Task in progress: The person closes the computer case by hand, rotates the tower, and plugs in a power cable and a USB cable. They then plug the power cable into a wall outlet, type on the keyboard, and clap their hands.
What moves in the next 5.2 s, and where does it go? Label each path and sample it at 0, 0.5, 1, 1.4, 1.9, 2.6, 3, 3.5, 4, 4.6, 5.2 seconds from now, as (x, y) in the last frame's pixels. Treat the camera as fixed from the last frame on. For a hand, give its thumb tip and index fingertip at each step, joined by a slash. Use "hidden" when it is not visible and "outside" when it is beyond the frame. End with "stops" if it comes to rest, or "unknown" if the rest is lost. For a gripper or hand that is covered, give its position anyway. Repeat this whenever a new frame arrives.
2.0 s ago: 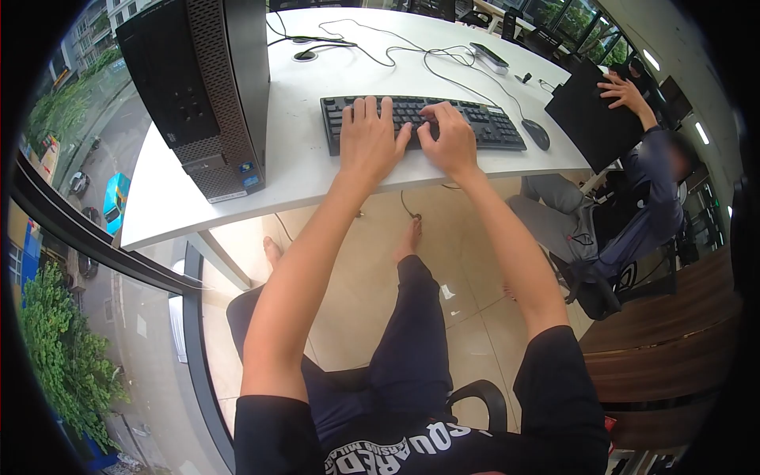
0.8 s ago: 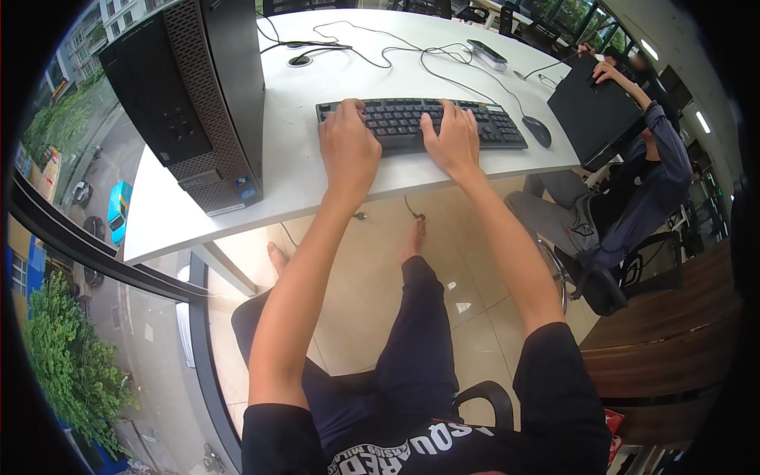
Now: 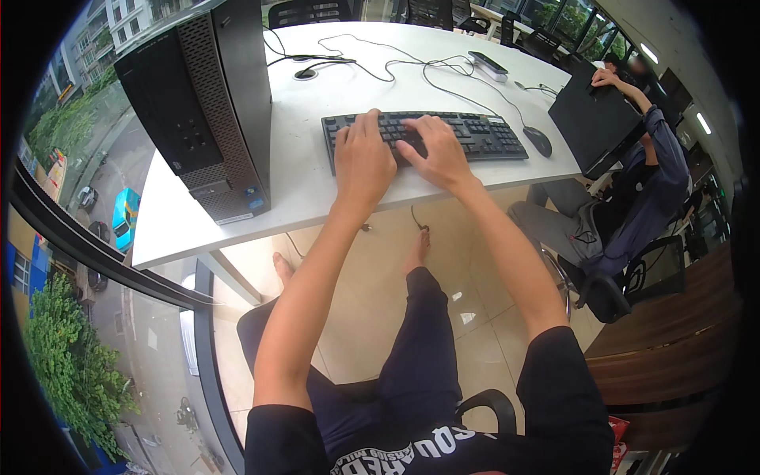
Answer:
left hand: (377, 140)/(379, 115) (401, 138)/(386, 135) (392, 141)/(381, 132) (380, 137)/(371, 130) (381, 141)/(376, 133) (391, 142)/(380, 136) (391, 144)/(384, 131) (397, 145)/(385, 118) (398, 151)/(388, 141) (387, 141)/(377, 136) (394, 140)/(384, 133)
right hand: (401, 148)/(405, 136) (413, 141)/(416, 140) (414, 146)/(419, 144) (431, 136)/(430, 131) (416, 147)/(411, 131) (431, 138)/(427, 128) (431, 127)/(447, 114) (426, 143)/(421, 140) (427, 144)/(423, 144) (430, 139)/(427, 135) (405, 151)/(401, 134)

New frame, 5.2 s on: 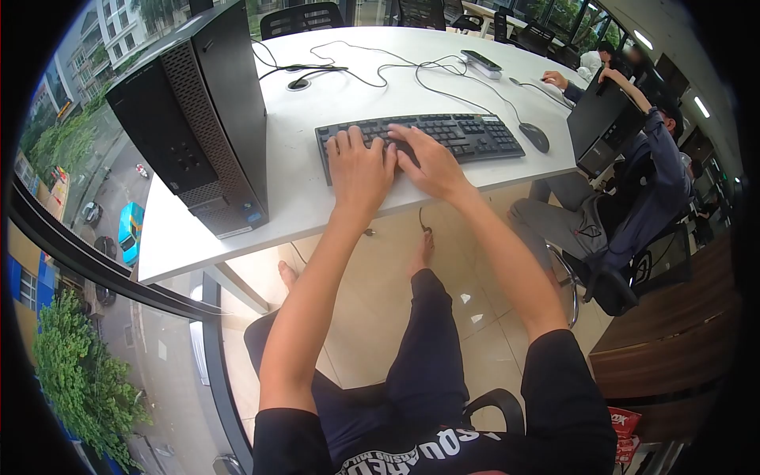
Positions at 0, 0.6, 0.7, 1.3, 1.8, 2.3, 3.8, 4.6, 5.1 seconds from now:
right hand: (398, 157)/(393, 140) (411, 150)/(411, 140) (417, 143)/(419, 129) (415, 146)/(416, 140) (399, 155)/(400, 139) (398, 154)/(399, 132) (394, 162)/(395, 143) (421, 139)/(427, 126) (402, 152)/(406, 134)

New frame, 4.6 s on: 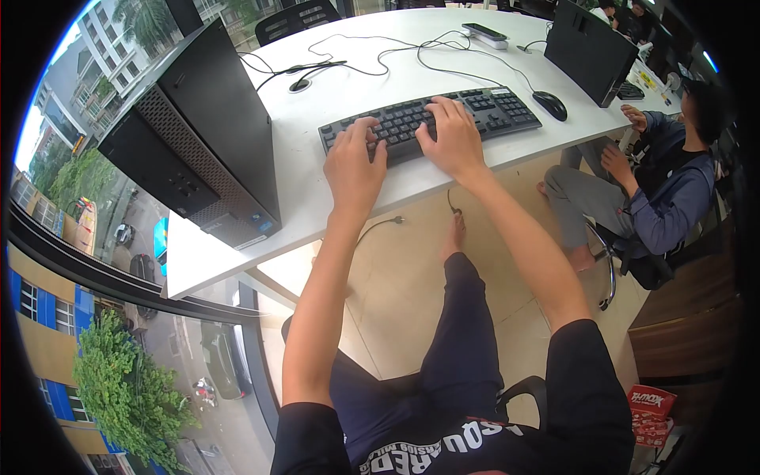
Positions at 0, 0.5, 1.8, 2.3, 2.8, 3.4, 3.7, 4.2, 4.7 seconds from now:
right hand: (426, 123)/(430, 109) (407, 140)/(408, 121) (405, 142)/(405, 113) (426, 132)/(417, 118) (419, 150)/(414, 150) (416, 147)/(409, 135) (420, 142)/(416, 137) (425, 134)/(423, 128) (428, 130)/(428, 121)

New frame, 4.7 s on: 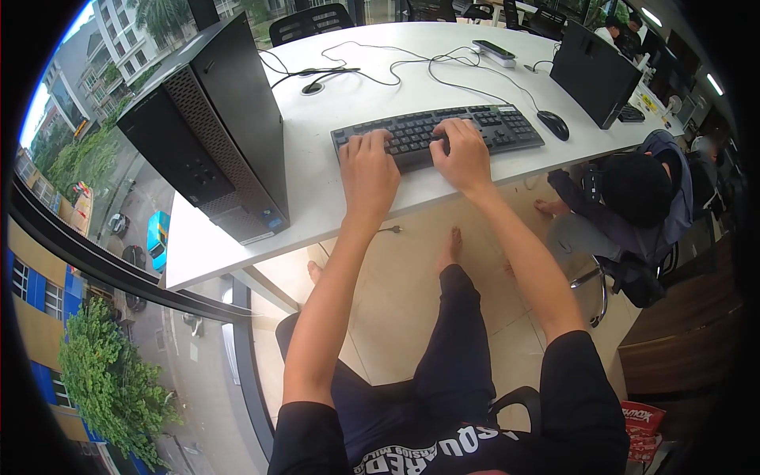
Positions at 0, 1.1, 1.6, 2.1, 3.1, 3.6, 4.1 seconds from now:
left hand: (384, 153)/(388, 142) (382, 153)/(385, 133) (404, 154)/(402, 138) (394, 148)/(386, 146) (407, 150)/(394, 136) (384, 150)/(380, 130) (383, 151)/(380, 133)
right hand: (438, 141)/(439, 133) (435, 137)/(440, 119) (426, 146)/(431, 143) (428, 147)/(433, 147) (429, 140)/(432, 129) (413, 164)/(403, 146) (426, 154)/(423, 140)

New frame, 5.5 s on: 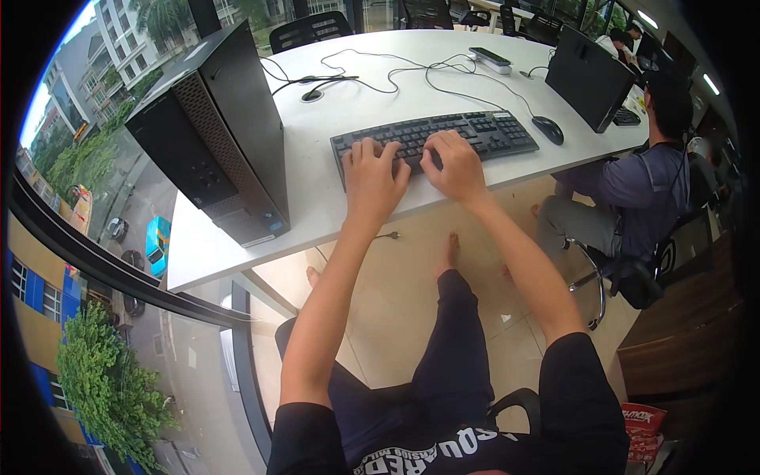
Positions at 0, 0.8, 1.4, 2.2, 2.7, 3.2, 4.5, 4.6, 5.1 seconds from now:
left hand: (400, 164)/(395, 149) (397, 160)/(390, 148) (396, 160)/(391, 149) (396, 158)/(389, 137) (388, 158)/(387, 147) stops
right hand: (427, 153)/(431, 151) (414, 160)/(417, 145) (432, 149)/(434, 139) (414, 163)/(416, 134) (431, 158)/(433, 147) (441, 135)/(458, 119) (420, 170)/(414, 145) (413, 170)/(409, 139) (420, 165)/(421, 152)

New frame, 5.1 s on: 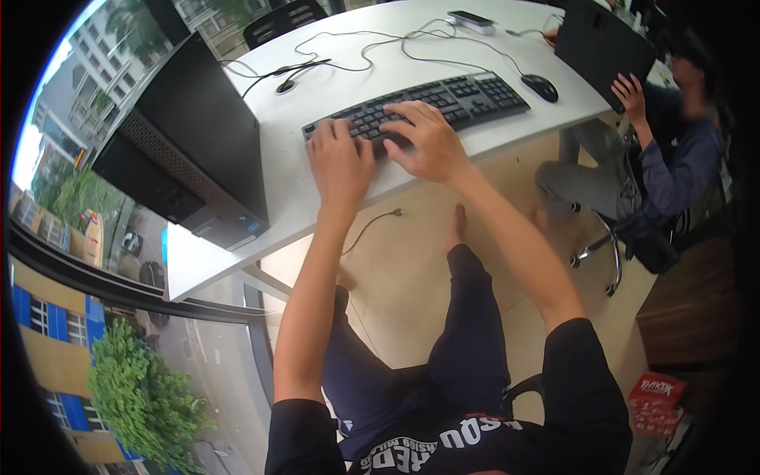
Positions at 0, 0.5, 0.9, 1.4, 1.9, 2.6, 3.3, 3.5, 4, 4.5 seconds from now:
black power cable with plug: (397, 213) (397, 213) (397, 213) (396, 212) (437, 273) (340, 136) (323, 123) (324, 121) (319, 130) hidden
left hand: (359, 138)/(350, 127) (369, 137)/(362, 126) (458, 246)/(463, 242) (389, 218)/(383, 205) (437, 279)/(431, 275) (328, 132)/(327, 142) (307, 118)/(311, 124) (307, 116)/(312, 121) (326, 177)/(320, 173) (350, 243)/(339, 245)
right hand: (391, 143)/(390, 129) (414, 228)/(415, 209) (396, 310)/(393, 308) (432, 284)/(427, 283) (442, 294)/(437, 295) (435, 252)/(432, 253) (436, 247)/(431, 247) (435, 247)/(431, 247) (427, 251)/(420, 247) (423, 254)/(421, 254)

